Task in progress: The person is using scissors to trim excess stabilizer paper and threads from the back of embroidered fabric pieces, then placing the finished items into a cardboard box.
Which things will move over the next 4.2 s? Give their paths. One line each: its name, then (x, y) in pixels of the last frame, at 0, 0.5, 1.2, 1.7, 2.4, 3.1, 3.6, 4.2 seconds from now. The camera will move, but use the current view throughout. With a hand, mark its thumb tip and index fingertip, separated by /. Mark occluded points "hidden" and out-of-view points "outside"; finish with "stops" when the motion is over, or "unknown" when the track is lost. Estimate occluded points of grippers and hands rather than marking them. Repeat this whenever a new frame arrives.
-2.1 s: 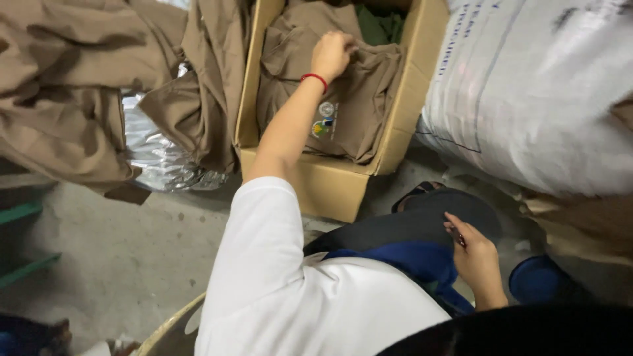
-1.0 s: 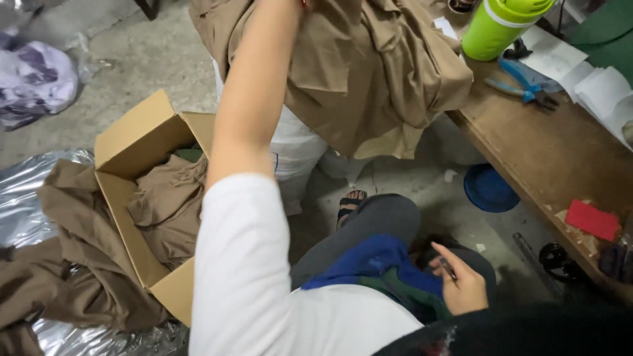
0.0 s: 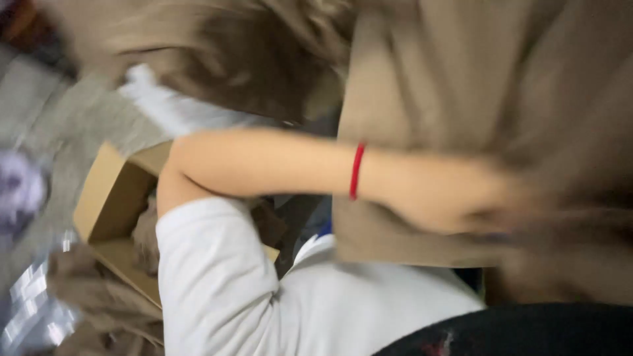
brown embroidered fabric piece with white backing: (485, 129) (508, 196) (472, 147) (426, 160) (447, 165) (458, 140) (474, 122) (472, 124)
black and red thread snips: hidden hidden hidden hidden hidden hidden (541, 140) (513, 162)
left hand: (463, 222)/(457, 226) (476, 185)/(491, 147) (431, 130)/(444, 133) (399, 135)/(391, 133) (428, 139)/(425, 150) (441, 138)/(448, 136) (452, 106)/(467, 100) (446, 117)/(465, 103)
right hand: (562, 156)/(569, 137) (550, 203)/(550, 189) (572, 190)/(578, 170) (430, 185)/(443, 134) (484, 159)/(466, 157) (486, 167)/(518, 122) (512, 125)/(512, 131) (502, 164)/(522, 151)

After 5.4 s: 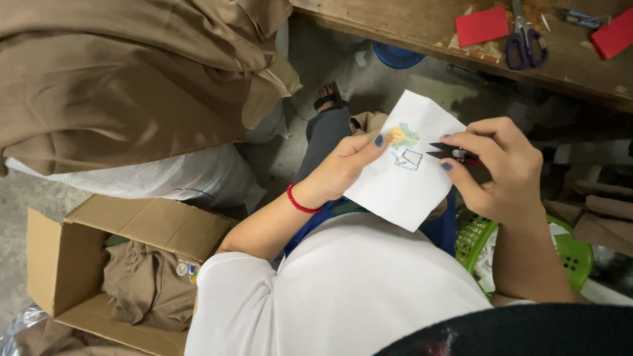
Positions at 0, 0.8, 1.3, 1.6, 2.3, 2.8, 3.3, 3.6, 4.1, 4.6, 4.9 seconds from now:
brown embroidered fabric piece with white backing: (401, 158) (397, 164) (386, 182) (383, 188) (377, 191) (382, 189) (398, 168) (427, 141) (385, 122) (383, 90) (387, 93)
black and red thread snips: (452, 153) (441, 161) (425, 164) (436, 160) (419, 175) (431, 168) (447, 192) (451, 127) (455, 65) outside outside
blue-handled scissors: (523, 40) (523, 40) (523, 40) (523, 40) (523, 40) (523, 40) (523, 40) (523, 40) (523, 40) (524, 42) (471, 144)
left hand: (382, 141)/(407, 148) (386, 146)/(411, 161) (398, 144)/(397, 172) (406, 151)/(400, 176) (410, 143)/(392, 172) (411, 137)/(407, 166) (396, 106)/(401, 118) (439, 161)/(421, 86) (382, 98)/(380, 95) (383, 73)/(379, 67) (394, 74)/(385, 64)
right hand: (447, 153)/(448, 140) (433, 163)/(440, 150) (415, 167)/(422, 154) (428, 169)/(434, 148) (407, 181)/(416, 169) (416, 171)/(425, 162) (425, 173)/(421, 157) (461, 112)/(477, 133) (456, 70)/(459, 54) (509, 63)/(523, 67) (471, 128)/(451, 138)

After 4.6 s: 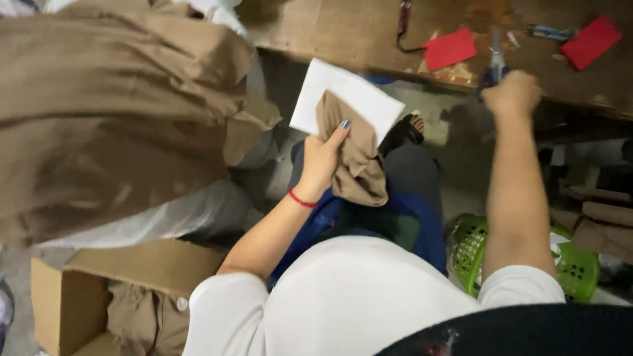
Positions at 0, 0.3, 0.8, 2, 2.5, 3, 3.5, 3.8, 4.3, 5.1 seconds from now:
brown embroidered fabric piece with white backing: (349, 138) (350, 145) (366, 166) (541, 293) (530, 282) (545, 300) (568, 312) (574, 314) (566, 313) (532, 296)
blue-handled scissors: (496, 67) (447, 180) (411, 200) (583, 338) (584, 347) outside outside outside outside outside
left hand: (345, 124)/(344, 114) (354, 128)/(346, 116) (361, 160)/(359, 155) (585, 313)/(578, 304) (602, 318)/(571, 296) (586, 328)/(584, 326) (605, 353)/(611, 348) (612, 354)/(621, 354) (622, 352)/(617, 352) (590, 346)/(574, 316)
right hand: (485, 88)/(499, 90) (447, 162)/(429, 172) (398, 215)/(404, 207) (579, 327)/(552, 329) (574, 337)/(555, 333) outside outside outside outside outside

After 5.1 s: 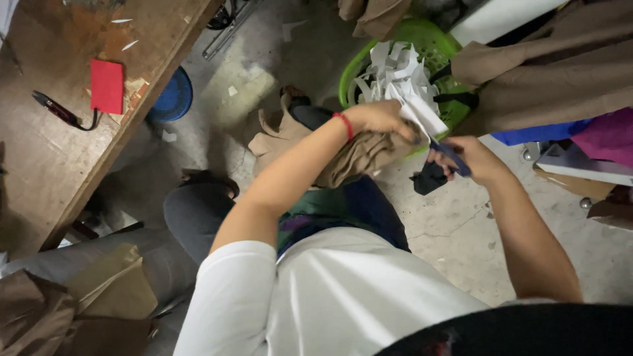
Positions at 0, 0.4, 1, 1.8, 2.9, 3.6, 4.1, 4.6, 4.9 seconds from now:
brown embroidered fabric piece with white backing: (361, 153) (361, 150) (379, 128) (360, 142) (351, 154) (354, 159) (362, 149) (397, 157) (376, 151)
blue-handled scissors: (438, 146) (448, 100) (534, 91) (431, 169) (439, 171) (443, 167) (467, 109) (441, 84) (452, 91)
left hand: (416, 141)/(405, 122) (406, 145)/(406, 100) (383, 135)/(363, 102) (365, 121)/(361, 113) (368, 129)/(361, 123) (387, 133)/(371, 122) (407, 120)/(408, 88) (426, 155)/(439, 89) (418, 125)/(408, 118)
right hand: (431, 158)/(435, 160) (418, 111)/(428, 109) (462, 93)/(505, 85) (416, 179)/(411, 172) (431, 189)/(434, 191) (437, 181)/(433, 179) (442, 118)/(450, 116) (424, 113)/(440, 101) (425, 105)/(440, 91)

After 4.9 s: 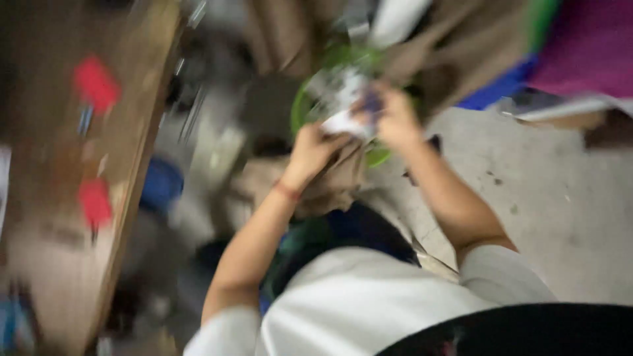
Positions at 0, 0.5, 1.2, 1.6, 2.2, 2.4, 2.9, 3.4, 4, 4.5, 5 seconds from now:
brown embroidered fabric piece with white backing: (326, 173) (305, 171) (292, 177) (269, 178) (261, 174) (259, 175) (258, 175) (260, 174) (271, 167) (225, 212) (151, 327)
blue-handled scissors: (370, 99) (369, 147) (373, 150) (372, 154) (374, 162) (375, 163) (377, 165) (370, 162) (374, 146) (314, 133) (86, 199)
left hand: (351, 138)/(343, 135) (324, 125)/(318, 117) (321, 135)/(313, 116) (325, 153)/(310, 125) (296, 149)/(309, 139) (296, 149)/(309, 141) (301, 152)/(314, 149) (306, 148)/(319, 146) (320, 133)/(332, 134) (187, 201)/(199, 174) (125, 337)/(123, 329)
right hand: (352, 119)/(360, 103) (360, 168)/(372, 160) (365, 167)/(374, 164) (364, 165)/(368, 163) (366, 176)/(378, 182) (370, 180)/(381, 181) (372, 181)/(382, 182) (365, 177)/(373, 180) (362, 150)/(372, 165) (314, 147)/(323, 143) (108, 201)/(104, 190)

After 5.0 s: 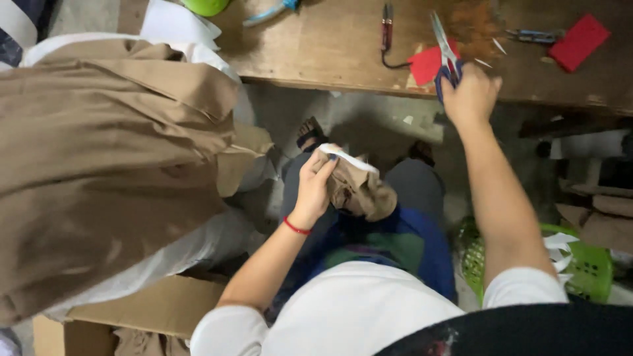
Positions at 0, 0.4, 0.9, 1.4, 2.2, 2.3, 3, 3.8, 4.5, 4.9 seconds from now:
brown embroidered fabric piece with white backing: (356, 185) (351, 154) (341, 173) (388, 212) (362, 253) (365, 255) (370, 258) (384, 277) (381, 286) (380, 282)
black and red thread snips: (387, 30) (392, 31) (376, 186) (496, 185) (468, 233) (457, 262) (448, 256) (461, 258) (449, 259) (452, 256)
blue-handled scissors: (446, 59) (431, 60) stops
left hand: (339, 158)/(343, 151) (320, 139)/(330, 134) (298, 153)/(309, 149) (340, 217)/(325, 200) (364, 258)/(373, 227) (370, 267)/(374, 229) (384, 278)/(386, 253) (396, 293)/(408, 249) (403, 286)/(408, 252) (394, 289)/(410, 256)
right hand: (443, 81)/(460, 78) (376, 44)/(382, 29) (351, 193)/(370, 172) (454, 192)/(454, 193) (437, 237)/(444, 220) (429, 253)/(434, 247) (430, 255)/(424, 260) (445, 268)/(449, 267) (443, 278)/(447, 267) (439, 274)/(452, 266)

